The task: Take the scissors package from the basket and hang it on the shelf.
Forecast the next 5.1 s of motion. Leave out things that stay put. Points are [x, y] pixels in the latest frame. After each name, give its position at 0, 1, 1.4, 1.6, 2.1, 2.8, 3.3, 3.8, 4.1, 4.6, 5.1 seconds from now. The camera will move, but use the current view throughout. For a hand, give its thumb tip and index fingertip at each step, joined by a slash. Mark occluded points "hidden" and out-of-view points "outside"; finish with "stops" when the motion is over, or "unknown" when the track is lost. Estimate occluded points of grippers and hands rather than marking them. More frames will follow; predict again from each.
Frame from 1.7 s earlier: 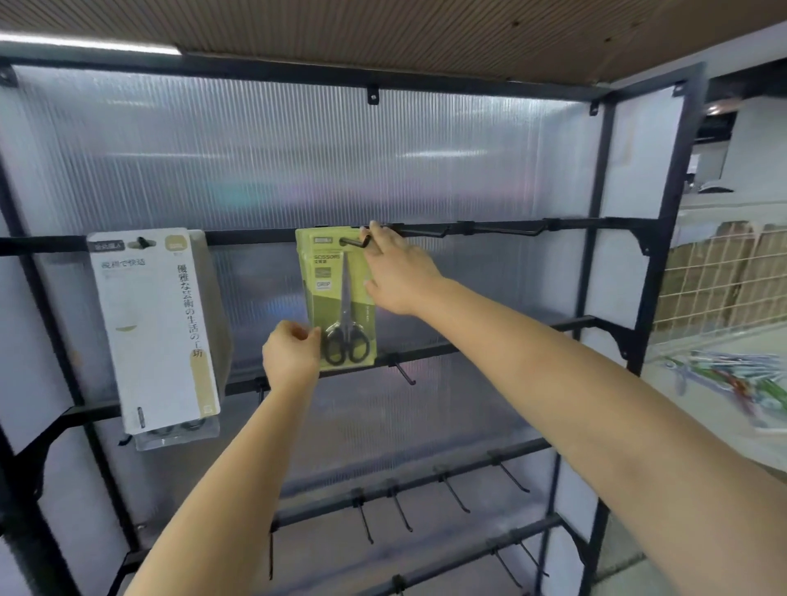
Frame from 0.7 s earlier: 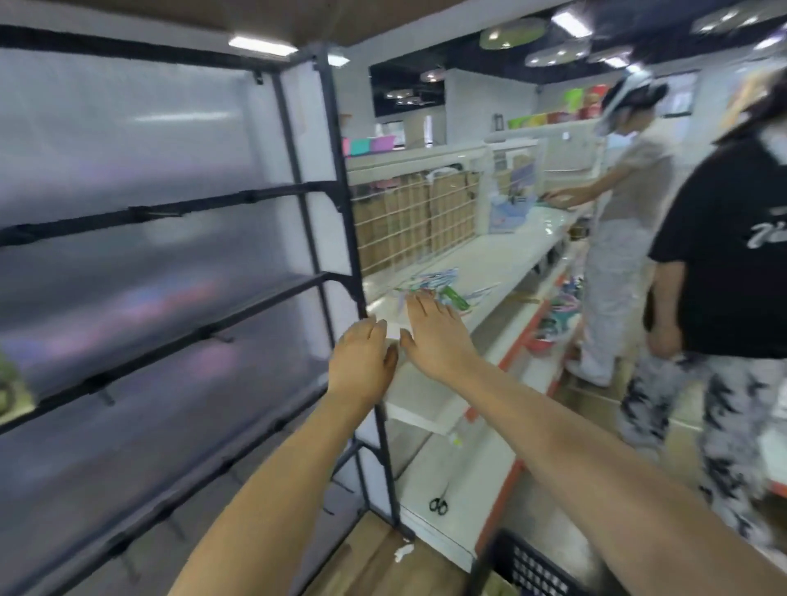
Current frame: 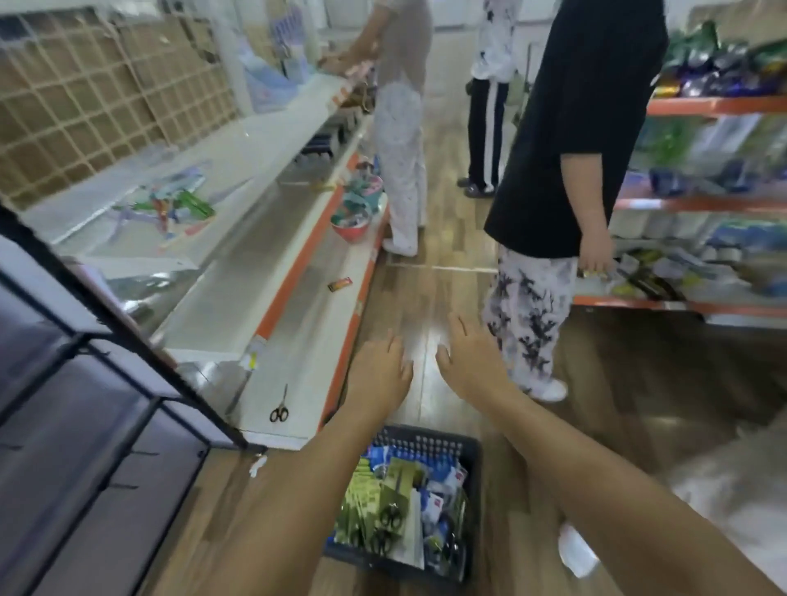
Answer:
green scissors package: [396, 494] [396, 494] [396, 494] [396, 494] [399, 497] [398, 507] [399, 509] [385, 489] [352, 424] [135, 356] outside
green scissors package: hidden [453, 507] [453, 507] [453, 507] [445, 516] [445, 516] [435, 525] [421, 487] [397, 409] [218, 304] outside
left hand: [409, 353]/[400, 333] [409, 508]/[405, 495] [401, 502]/[389, 490] [402, 501]/[384, 486] [405, 506]/[379, 488] [402, 519]/[382, 505] [400, 510]/[384, 505] [383, 484]/[371, 481] [348, 430]/[350, 427] [114, 339]/[136, 355] outside
right hand: [442, 346]/[451, 317] [454, 513]/[462, 494] [447, 511]/[465, 499] [442, 513]/[458, 498] [446, 511]/[461, 500] [438, 512]/[456, 496] [435, 519]/[454, 523] [431, 468]/[436, 478] [406, 381]/[406, 387] [221, 237]/[224, 244] outside

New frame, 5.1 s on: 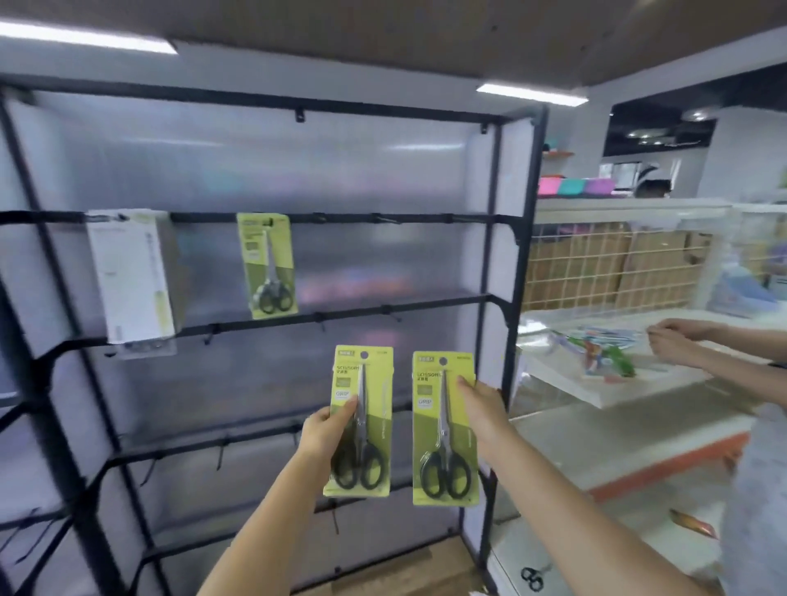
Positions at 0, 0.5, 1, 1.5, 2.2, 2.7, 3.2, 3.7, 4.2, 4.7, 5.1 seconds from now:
green scissors package: [362, 421] [240, 350] [211, 318] [216, 310] [216, 309] [260, 313] [277, 282] [275, 271] [269, 266] [266, 266] [263, 262]
green scissors package: [444, 428] [286, 336] [241, 267] [245, 264] [240, 254] [219, 240] [219, 240] hidden hidden hidden hidden
left hand: [358, 396]/[360, 417] [239, 330]/[239, 349] [209, 299]/[205, 319] [215, 292]/[214, 305] [214, 291]/[213, 305] [256, 299]/[258, 310] [266, 309]/[261, 317] [256, 292]/[258, 301] [253, 285]/[251, 295] [242, 282]/[237, 281] [275, 279]/[269, 268]
right hand: [460, 376]/[460, 381] [321, 300]/[318, 309] [287, 228]/[287, 243] [284, 231]/[287, 241] [277, 233]/[289, 241] [280, 263]/[283, 264] [282, 228]/[284, 228] [282, 214]/[284, 215] [278, 234]/[281, 211] [284, 244]/[284, 208] [311, 269]/[318, 239]

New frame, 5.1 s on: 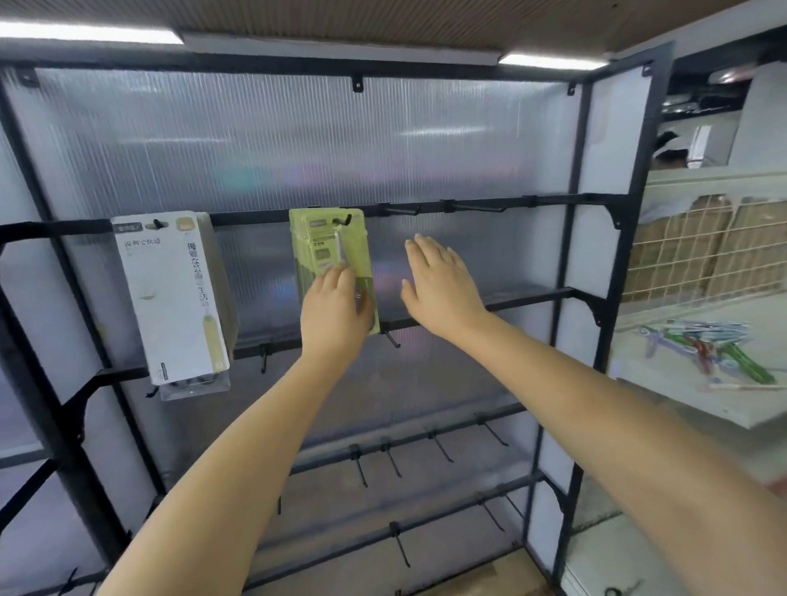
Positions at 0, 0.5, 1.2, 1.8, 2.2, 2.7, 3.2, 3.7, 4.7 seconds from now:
left hand: [361, 294]/[350, 279] [601, 438]/[589, 415] outside outside outside outside outside outside outside
right hand: [406, 278]/[410, 238] [655, 460]/[665, 424] outside outside outside outside outside outside outside

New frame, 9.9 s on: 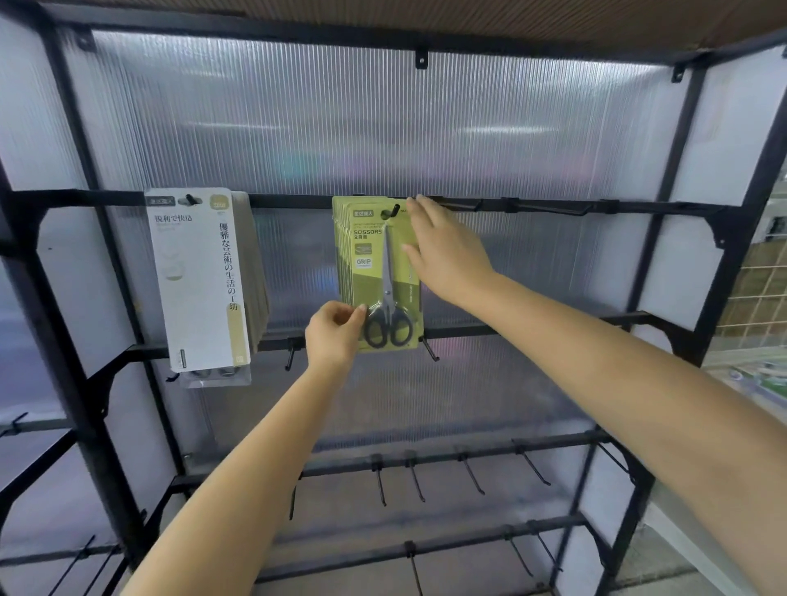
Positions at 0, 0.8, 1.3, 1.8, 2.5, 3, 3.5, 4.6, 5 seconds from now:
left hand: [362, 303]/[357, 314] [612, 493]/[607, 453] outside outside outside outside outside outside outside
right hand: [405, 239]/[411, 193] [672, 498]/[674, 442] outside outside outside outside outside outside outside

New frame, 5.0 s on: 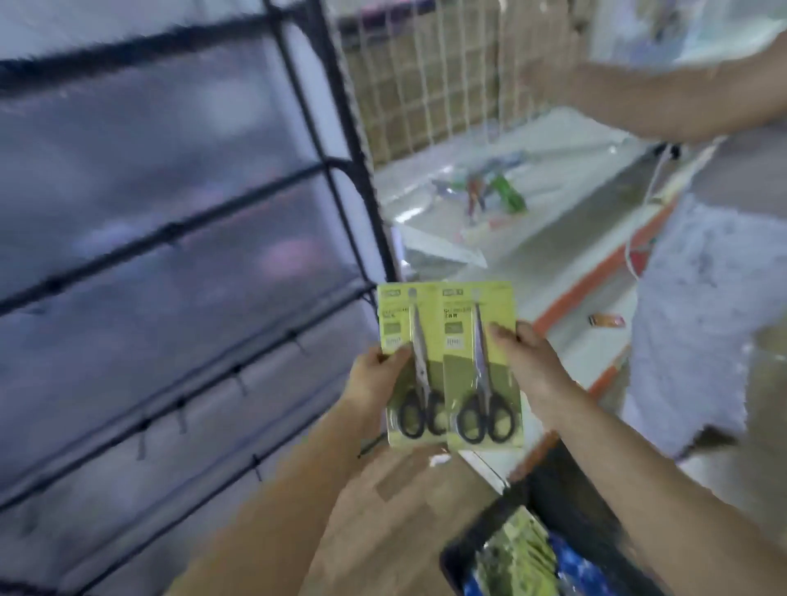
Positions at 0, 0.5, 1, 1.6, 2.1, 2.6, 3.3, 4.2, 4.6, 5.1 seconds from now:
green scissors package: [481, 365] outside outside outside outside outside hidden hidden hidden hidden
green scissors package: [413, 364] outside outside outside outside outside outside outside outside outside
left hand: [414, 344]/[414, 355] outside outside outside outside outside outside outside outside outside
right hand: [487, 323]/[485, 335] outside/[28, 96] outside outside outside outside outside outside outside outside

